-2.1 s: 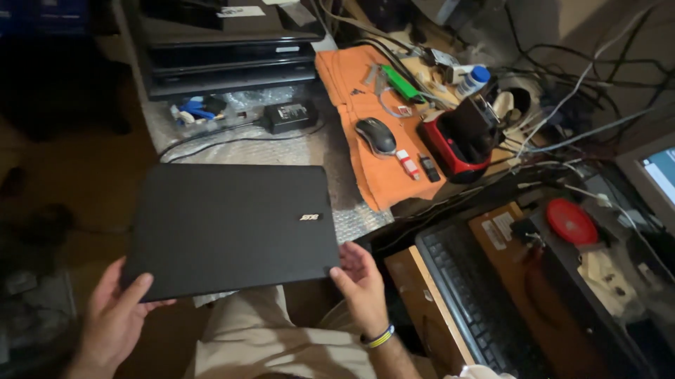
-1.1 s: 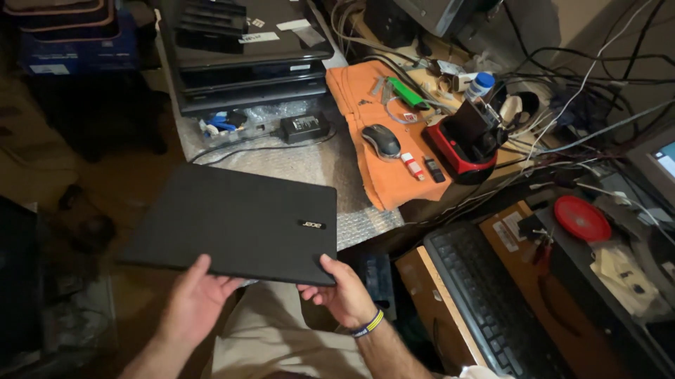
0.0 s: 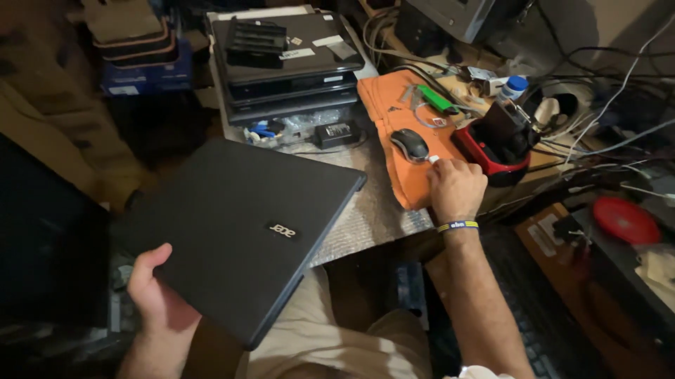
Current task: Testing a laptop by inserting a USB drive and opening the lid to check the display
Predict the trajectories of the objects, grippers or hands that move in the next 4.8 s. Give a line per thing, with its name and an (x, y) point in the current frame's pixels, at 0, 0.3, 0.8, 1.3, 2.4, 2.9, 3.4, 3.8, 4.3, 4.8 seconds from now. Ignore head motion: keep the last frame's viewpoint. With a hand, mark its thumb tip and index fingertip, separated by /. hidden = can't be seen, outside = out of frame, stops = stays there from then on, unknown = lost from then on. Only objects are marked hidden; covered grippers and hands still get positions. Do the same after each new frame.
black Acer laptop: (241, 230) (216, 229) (222, 227) (251, 222) (301, 216) (313, 200) (298, 194) stops
red and white USB drive: (435, 160) (435, 160) (435, 160) (435, 160) (435, 160) (435, 160) (435, 160) (434, 165) (433, 156) (409, 195)
left hand: (166, 250)/(178, 215) (136, 253)/(148, 219) (146, 258)/(164, 225) (226, 281)/(229, 234) (303, 255)/(292, 230) (354, 263)/(303, 203) (346, 256)/(317, 204) (337, 252)/(315, 195) (340, 256)/(317, 197) (339, 260)/(326, 199)
right hand: (434, 170)/(439, 173) (435, 170)/(440, 170) (418, 184)/(429, 176) (353, 261)/(344, 244) (378, 221)/(363, 218) (397, 215)/(365, 227) (437, 191)/(441, 190) (428, 171)/(438, 170) (429, 165)/(432, 146) (414, 186)/(406, 174)

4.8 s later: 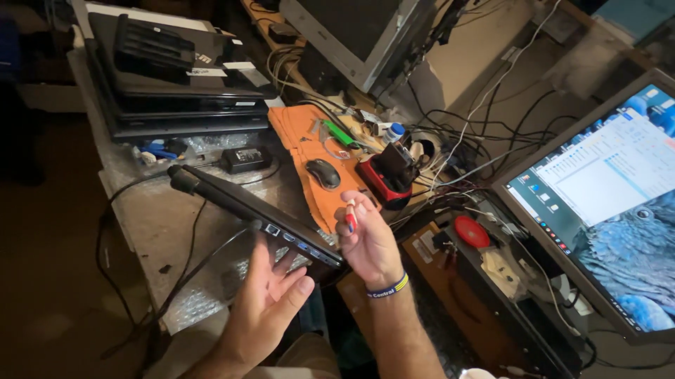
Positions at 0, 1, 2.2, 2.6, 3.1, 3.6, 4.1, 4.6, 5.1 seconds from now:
black Acer laptop: (256, 218) (257, 215) (245, 217) (245, 215) (237, 220) (248, 231) (253, 232) (244, 243) (219, 259)
red and white USB drive: (351, 216) (355, 219) (330, 240) (318, 244) (312, 253) (285, 274) (281, 288) (252, 316) (186, 349)
left hand: (307, 281)/(279, 223) (305, 279)/(274, 218) (302, 279)/(272, 224) (303, 278)/(272, 219) (296, 275)/(280, 218) (286, 280)/(283, 241) (278, 294)/(274, 270) (208, 315)/(218, 276) (170, 315)/(185, 300)
right hand: (356, 208)/(347, 197) (361, 207)/(341, 202) (321, 244)/(337, 227) (308, 244)/(316, 230) (300, 255)/(319, 226) (287, 279)/(305, 247) (281, 285)/(291, 265) (311, 216)/(293, 209) (263, 197)/(274, 212)

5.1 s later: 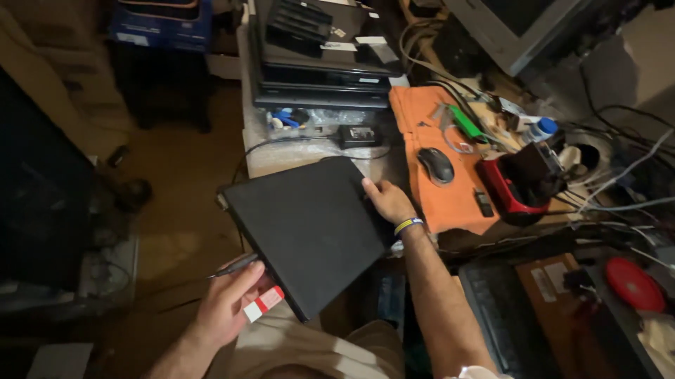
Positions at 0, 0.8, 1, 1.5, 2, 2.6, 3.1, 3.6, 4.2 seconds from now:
black Acer laptop: (311, 230) (314, 219) (317, 215) (316, 219) (312, 213) (314, 210) (315, 209) (315, 184) (317, 178)
red and white USB drive: (264, 303) (212, 245) (217, 233) (219, 242) stops
left hand: (260, 268)/(275, 259) (235, 216)/(238, 219) (240, 210)/(244, 213) (240, 219)/(239, 214) (199, 249)/(206, 238) (204, 275)/(206, 266) (235, 272)/(239, 278) (233, 278)/(238, 277) (230, 278)/(234, 273)
right hand: (364, 180)/(372, 197) (385, 194)/(391, 203) (385, 194)/(391, 205) (381, 195)/(393, 199) (331, 264)/(326, 241) (334, 254)/(326, 245) (349, 185)/(350, 179) (348, 85)/(346, 77) (343, 62)/(340, 58)

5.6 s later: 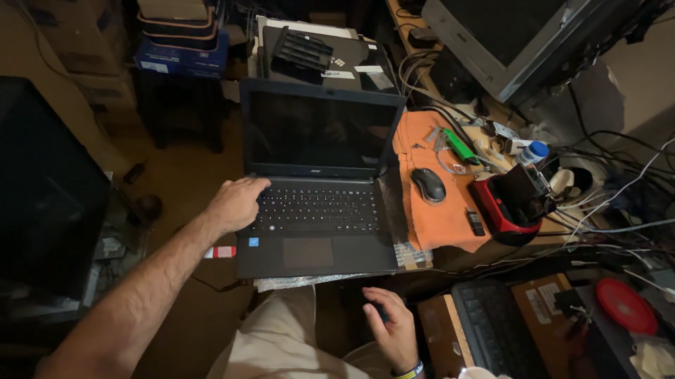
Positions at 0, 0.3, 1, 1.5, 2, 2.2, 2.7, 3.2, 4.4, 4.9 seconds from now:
left hand: (250, 201)/(268, 181) (249, 198)/(270, 181) (257, 216)/(267, 190) (259, 315)/(265, 282) (265, 315)/(271, 281) (268, 315)/(274, 281) (275, 313)/(278, 277) (268, 320)/(273, 282) (272, 305)/(272, 274) (275, 290)/(275, 273)
right hand: (367, 304)/(364, 295) (365, 304)/(362, 295) (356, 310)/(354, 299) (354, 288)/(358, 273) (349, 283)/(356, 272) (346, 284)/(360, 272) (348, 279)/(360, 271) (346, 281)/(359, 273) (353, 278)/(356, 271) (355, 277)/(358, 270)

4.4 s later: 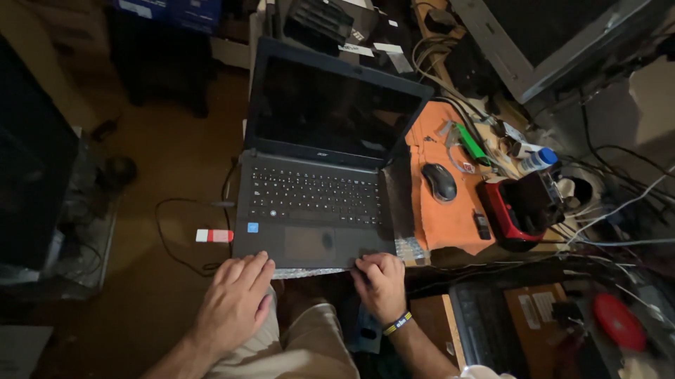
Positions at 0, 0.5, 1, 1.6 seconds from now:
left hand: (270, 296)/(273, 263) (274, 280)/(277, 262) (276, 271)/(278, 262) (272, 273)/(277, 263)

